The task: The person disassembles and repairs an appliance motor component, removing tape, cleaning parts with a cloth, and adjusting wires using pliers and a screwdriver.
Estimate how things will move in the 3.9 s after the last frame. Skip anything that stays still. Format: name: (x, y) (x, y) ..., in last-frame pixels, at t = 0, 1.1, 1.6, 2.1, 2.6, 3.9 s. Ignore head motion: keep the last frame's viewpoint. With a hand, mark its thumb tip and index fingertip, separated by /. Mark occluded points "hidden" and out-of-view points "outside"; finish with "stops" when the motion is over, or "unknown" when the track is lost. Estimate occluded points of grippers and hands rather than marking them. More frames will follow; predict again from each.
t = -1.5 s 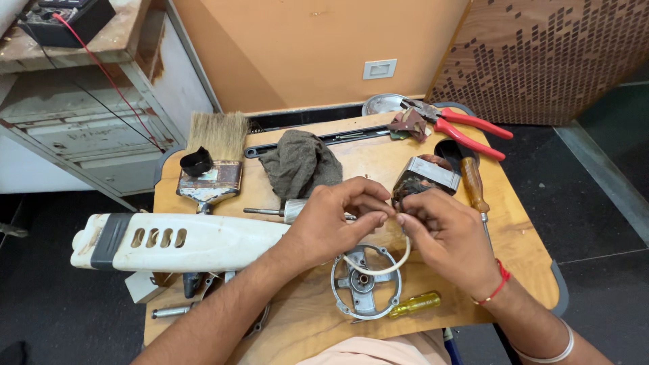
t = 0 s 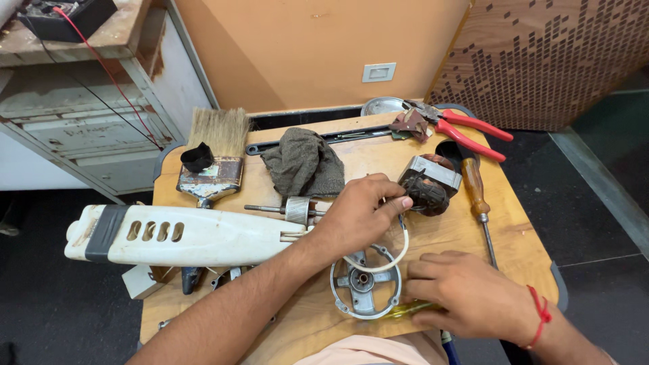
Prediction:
yellow tester screwdriver: (406, 309) hidden (478, 206) (490, 191) hidden (477, 209)
left hand: (408, 203)/(403, 200) (411, 211)/(409, 203) (403, 212)/(408, 197) (399, 218)/(406, 195) (417, 221)/(412, 212) (399, 225)/(411, 215)
right hand: (421, 326)/(416, 299) (461, 198)/(450, 191) (437, 203)/(441, 192) (435, 205)/(441, 203) (431, 209)/(431, 200) (445, 214)/(445, 202)

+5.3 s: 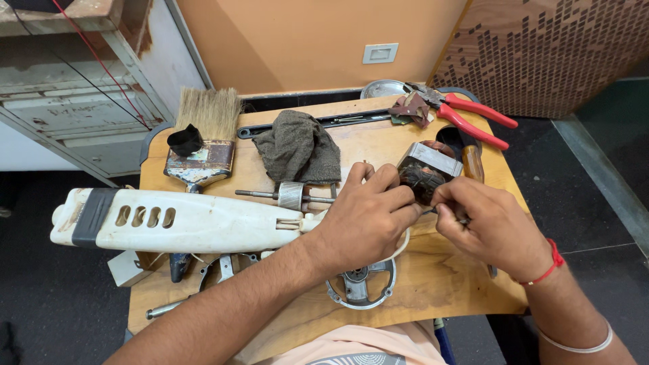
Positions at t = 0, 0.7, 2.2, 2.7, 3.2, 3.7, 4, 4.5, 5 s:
yellow tester screwdriver: (463, 216) (459, 215) hidden hidden hidden hidden (581, 182) (518, 242) (466, 292)
left hand: (404, 226)/(417, 211) (417, 218)/(418, 207) (409, 229)/(410, 222) (427, 185)/(425, 180) (422, 176)/(420, 184) (416, 207)/(424, 203) (422, 202)/(421, 201) (423, 204)/(415, 200) (419, 199)/(411, 196)
right hand: (440, 210)/(443, 202) (438, 206)/(442, 195) (431, 210)/(434, 205) (421, 209)/(423, 200) (422, 198)/(426, 193) (454, 183)/(459, 185) (551, 156)/(550, 160) (425, 262)/(419, 232) (453, 137)/(465, 93)

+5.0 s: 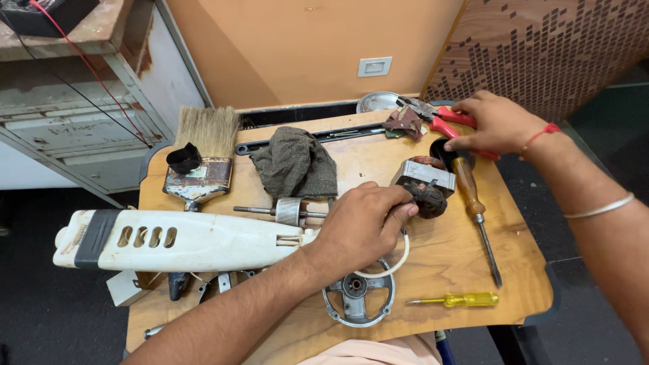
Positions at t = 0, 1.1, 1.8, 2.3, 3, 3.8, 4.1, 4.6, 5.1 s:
yellow tester screwdriver: (461, 300) (481, 253) (455, 233) stops
red-handled pliers: (444, 121) (444, 121) (444, 120) (513, 112) (519, 170) (514, 173) (513, 173) (507, 176) (507, 179)
left hand: (414, 210)/(406, 207) (413, 212)/(406, 208) (415, 216)/(407, 212) (414, 216)/(409, 210) (421, 223)/(418, 215) (419, 223)/(417, 214) (419, 222)/(416, 214) (414, 221)/(408, 220) (411, 230)/(409, 218)
right hand: (447, 148)/(456, 106) (473, 249)/(486, 228) (452, 150)/(460, 111) (510, 135)/(524, 125) (518, 178)/(515, 134) (522, 177)/(510, 141) (521, 177)/(511, 143) (515, 180)/(505, 140) (518, 185)/(504, 152)

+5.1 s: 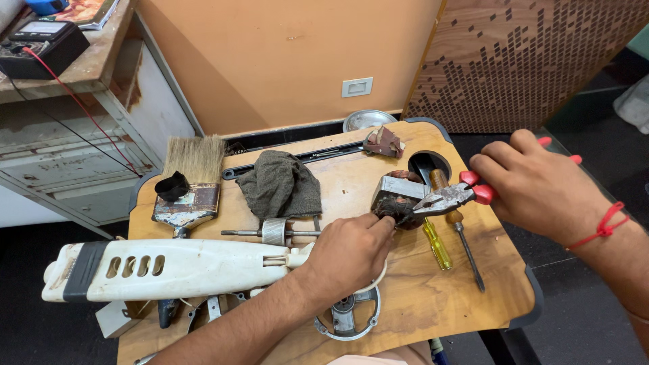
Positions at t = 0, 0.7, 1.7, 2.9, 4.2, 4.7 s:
red-handled pliers: (471, 190) (480, 177) (484, 191) (482, 180) (436, 130) (411, 117)
left hand: (390, 243)/(388, 231) (391, 237)/(394, 232) (399, 237)/(393, 238) (407, 242)/(402, 242) (408, 246)/(408, 239) (409, 250)/(408, 243)
right hand: (487, 193)/(472, 162) (491, 169)/(498, 149) (495, 195)/(489, 154) (487, 168)/(495, 146) (450, 130)/(450, 113) (428, 114)/(410, 92)

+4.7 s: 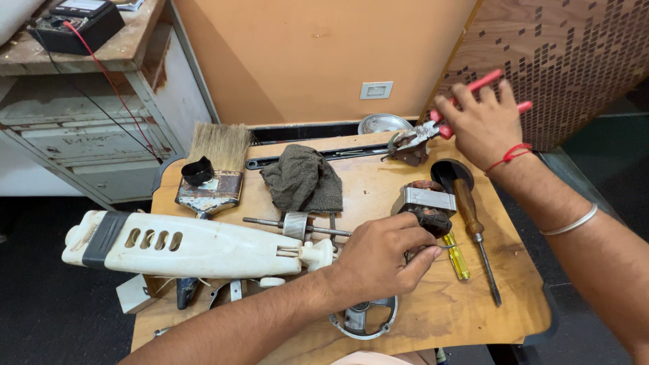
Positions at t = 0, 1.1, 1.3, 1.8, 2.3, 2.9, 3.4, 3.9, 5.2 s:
red-handled pliers: (442, 125) (450, 138) (470, 134) (568, 211) (458, 300) (478, 251) (487, 253) (509, 240) (481, 217)
left hand: (434, 255)/(433, 248) (404, 196)/(385, 188) (412, 208)/(404, 200) (421, 239)/(408, 230) (375, 249)/(371, 247) (394, 253)/(397, 245) (420, 250)/(415, 233) (417, 238)/(410, 232) (413, 235)/(417, 233)
right hand: (457, 123)/(441, 100) (443, 126)/(446, 100) (463, 117)/(474, 99) (538, 209)/(553, 199) (470, 301)/(426, 257) (461, 288)/(437, 249) (470, 289)/(438, 238) (482, 268)/(462, 236) (486, 204)/(485, 187)

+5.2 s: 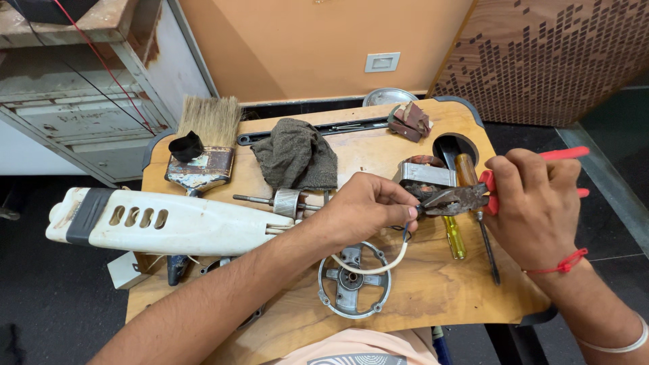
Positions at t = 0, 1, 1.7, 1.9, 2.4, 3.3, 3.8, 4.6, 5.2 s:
red-handled pliers: (486, 195) (484, 195) (491, 198) (497, 199) (481, 185) (529, 146) (465, 113) (471, 129) (471, 129)
right hand: (493, 180)/(493, 161) (489, 194)/(491, 187) (502, 199)/(502, 181) (509, 192)/(498, 178) (499, 174)/(489, 149) (509, 149)/(516, 143) (453, 132)/(486, 124) outside/(596, 108) (451, 146)/(447, 143)

